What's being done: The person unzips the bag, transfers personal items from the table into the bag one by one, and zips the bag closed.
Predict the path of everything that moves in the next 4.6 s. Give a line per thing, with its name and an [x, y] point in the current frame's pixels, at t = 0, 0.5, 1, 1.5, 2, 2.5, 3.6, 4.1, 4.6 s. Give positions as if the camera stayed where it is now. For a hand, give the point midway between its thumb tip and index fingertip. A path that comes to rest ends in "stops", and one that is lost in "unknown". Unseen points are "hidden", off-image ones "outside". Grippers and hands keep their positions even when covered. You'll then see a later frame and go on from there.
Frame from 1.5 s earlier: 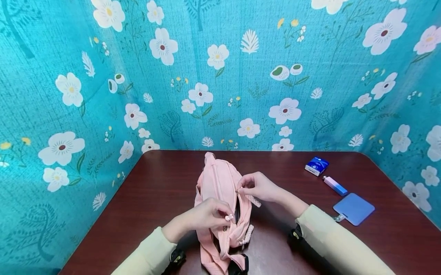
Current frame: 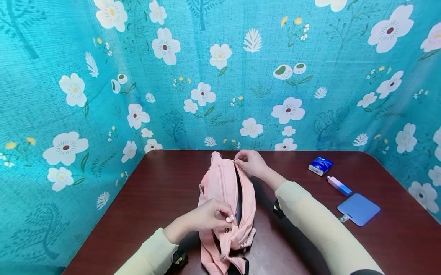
left hand: [237, 227] [236, 226] [236, 226] [235, 227] [235, 227] [234, 218] [228, 194] [219, 190] [218, 190]
right hand: [239, 161] [246, 165] [252, 184] [246, 195] [248, 195] [247, 194] [246, 194] [257, 194] [260, 193]

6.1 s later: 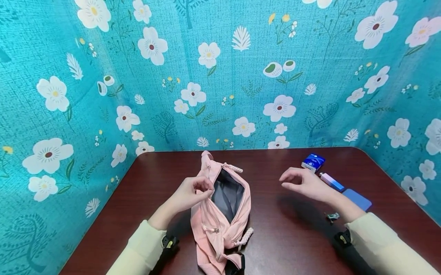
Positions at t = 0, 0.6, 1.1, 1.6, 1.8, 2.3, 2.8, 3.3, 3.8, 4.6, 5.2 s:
blue tissue pack: [314, 162] [314, 162] [313, 162] [313, 161] [312, 161] [310, 164] [309, 165] [308, 165] [304, 162] [289, 163] [273, 165]
right hand: [285, 183] [306, 169] [313, 159] [313, 158] [314, 160] [313, 164] [314, 165] [311, 165] [309, 162] [294, 164] [277, 166]

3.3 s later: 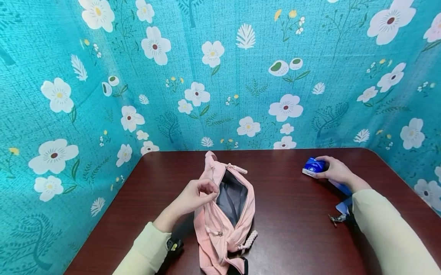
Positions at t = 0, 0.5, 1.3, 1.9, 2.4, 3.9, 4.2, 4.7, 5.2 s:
blue tissue pack: [315, 167] [311, 164] [294, 166] [277, 168] [257, 173] [236, 195] [238, 198] [241, 200] [240, 201]
right hand: [319, 167] [316, 164] [301, 166] [282, 168] [261, 173] [240, 193] [241, 196] [242, 197] [245, 190]

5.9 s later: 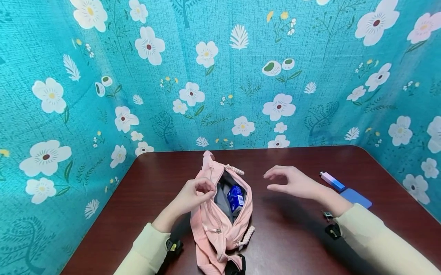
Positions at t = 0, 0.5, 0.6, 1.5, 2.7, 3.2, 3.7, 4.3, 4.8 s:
pink and blue lighter: [332, 181] [332, 181] [332, 181] [332, 181] [331, 182] [328, 183] [326, 183] [315, 179] [304, 177]
right hand: [269, 184] [297, 178] [302, 177] [326, 174] [334, 183] [333, 186] [329, 185] [319, 181] [308, 180]

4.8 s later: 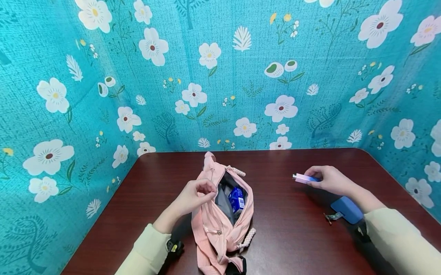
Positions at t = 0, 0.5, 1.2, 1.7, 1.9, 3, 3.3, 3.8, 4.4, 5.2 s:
pink and blue lighter: [307, 179] [295, 179] [279, 181] [268, 182] [263, 183] [240, 184] [236, 188] [236, 188] [233, 190] [228, 196]
right hand: [310, 182] [298, 183] [281, 184] [271, 184] [266, 185] [243, 186] [240, 188] [239, 189] [237, 187] [260, 189]

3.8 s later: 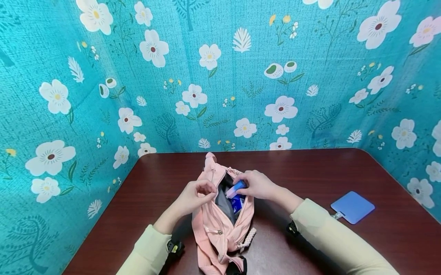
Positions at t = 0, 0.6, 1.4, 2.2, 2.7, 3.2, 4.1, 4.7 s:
pink and blue lighter: [236, 189] [233, 190] [228, 196] stops
right hand: [239, 190] [237, 188] [260, 190] [305, 194] [329, 195] [342, 201] [340, 206] [341, 206]

